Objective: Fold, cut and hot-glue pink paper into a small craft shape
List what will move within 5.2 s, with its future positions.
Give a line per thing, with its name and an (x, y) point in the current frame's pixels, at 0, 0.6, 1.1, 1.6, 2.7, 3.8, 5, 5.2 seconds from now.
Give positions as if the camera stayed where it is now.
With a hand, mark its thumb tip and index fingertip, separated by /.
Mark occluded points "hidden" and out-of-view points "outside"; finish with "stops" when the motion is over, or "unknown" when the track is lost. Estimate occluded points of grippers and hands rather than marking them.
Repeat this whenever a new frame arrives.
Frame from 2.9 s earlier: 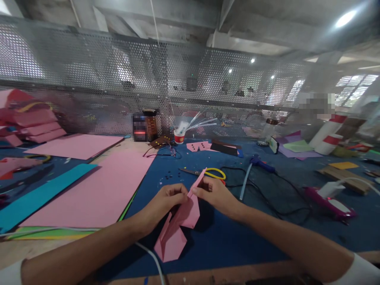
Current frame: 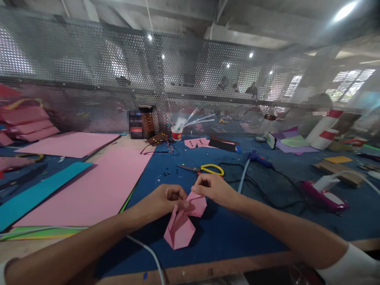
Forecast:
folded pink paper glasses: (185, 214) (185, 214) (185, 210) (185, 214) (182, 212) (182, 215) (183, 204) (183, 204)
left hand: (194, 206)/(186, 205) (193, 208)/(186, 206) (192, 203)/(185, 203) (194, 208)/(187, 205) (191, 205)/(186, 204) (189, 209)/(186, 206) (188, 199)/(184, 199) (188, 201)/(183, 200)
right hand: (191, 190)/(196, 192) (190, 190)/(198, 195) (191, 187)/(204, 194) (189, 191)/(199, 196) (190, 191)/(201, 197) (191, 190)/(206, 197) (193, 185)/(205, 195) (193, 183)/(204, 194)

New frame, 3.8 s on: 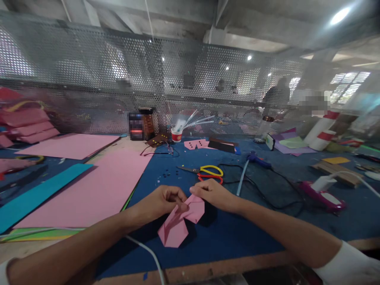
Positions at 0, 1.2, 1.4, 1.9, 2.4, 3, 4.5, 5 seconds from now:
folded pink paper glasses: (182, 215) (182, 204) (182, 204) (183, 208) (183, 210) (185, 194) (187, 179) (203, 202)
left hand: (189, 210)/(185, 207) (187, 200)/(183, 200) (187, 201)/(183, 201) (189, 205)/(185, 205) (188, 206)/(186, 206) (181, 181)/(186, 189) (177, 181)/(182, 181) (183, 192)/(187, 181)
right hand: (190, 191)/(205, 197) (192, 185)/(204, 196) (192, 183)/(203, 195) (191, 190)/(202, 198) (192, 187)/(207, 194) (197, 174)/(207, 185) (206, 168)/(202, 166) (198, 176)/(194, 174)

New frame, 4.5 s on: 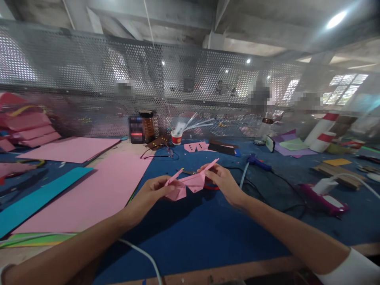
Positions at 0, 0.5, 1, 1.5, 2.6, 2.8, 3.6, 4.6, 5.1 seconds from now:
folded pink paper glasses: (187, 183) (203, 206) (198, 194) (189, 181) (185, 180) (185, 180) (185, 181) stops
left hand: (177, 185)/(182, 184) (183, 196)/(187, 185) (182, 193)/(184, 196) (175, 183)/(175, 184) (171, 177)/(170, 172) (171, 176)/(173, 172) (170, 175)/(173, 176) (173, 178)/(172, 180) (173, 177)/(173, 179)
right hand: (206, 172)/(201, 169) (198, 179)/(193, 177) (192, 193)/(187, 187) (207, 169)/(202, 168) (203, 173)/(201, 174) (203, 173)/(201, 174) (203, 174)/(201, 176) (202, 176)/(201, 180) (200, 178)/(198, 180)

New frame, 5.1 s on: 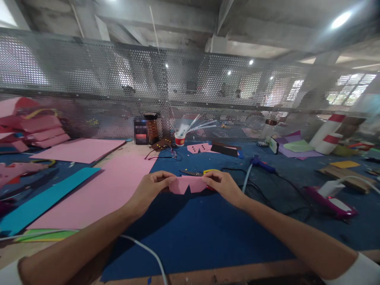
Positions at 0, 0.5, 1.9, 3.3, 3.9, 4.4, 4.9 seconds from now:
folded pink paper glasses: (189, 184) (188, 182) (189, 181) (181, 197) (186, 217) (186, 225) (186, 229)
left hand: (177, 177)/(177, 179) (177, 178)/(177, 178) (179, 182)/(177, 170) (177, 182)/(179, 183) (182, 190)/(185, 190) (190, 197)/(188, 198) (190, 199)/(190, 201)
right hand: (204, 178)/(202, 181) (203, 180)/(200, 180) (203, 182)/(201, 172) (194, 207)/(190, 187) (197, 189)/(193, 183) (194, 195)/(194, 194) (195, 197)/(194, 198)

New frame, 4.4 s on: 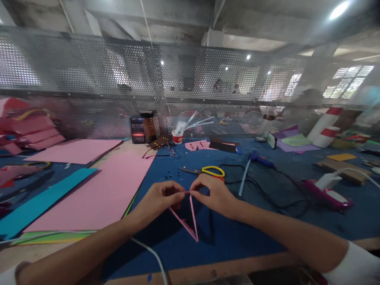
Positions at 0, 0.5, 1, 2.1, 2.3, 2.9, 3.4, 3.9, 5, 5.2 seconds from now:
folded pink paper glasses: (185, 222) (184, 226) (184, 227) (181, 232) (181, 233) (182, 231) (176, 236) (175, 236) (175, 235) (176, 230)

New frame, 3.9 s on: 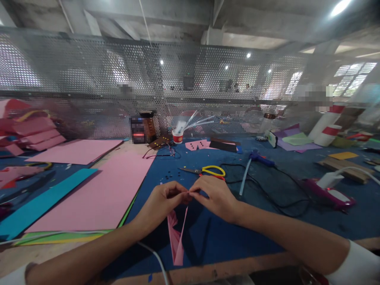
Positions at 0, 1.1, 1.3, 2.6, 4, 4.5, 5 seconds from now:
folded pink paper glasses: (175, 236) (175, 235) (176, 230) (168, 237) (187, 229) (182, 220) (172, 222)
left hand: (189, 193)/(188, 196) (189, 194)/(187, 200) (187, 190)/(186, 197) (188, 189)/(187, 196) (190, 192)/(190, 196) (185, 183)/(184, 187) (181, 179)/(180, 182)
right hand: (191, 195)/(192, 194) (191, 195)/(190, 196) (189, 195)/(188, 194) (189, 191)/(191, 195) (189, 190)/(193, 192) (195, 184)/(187, 187) (194, 201)/(192, 199)

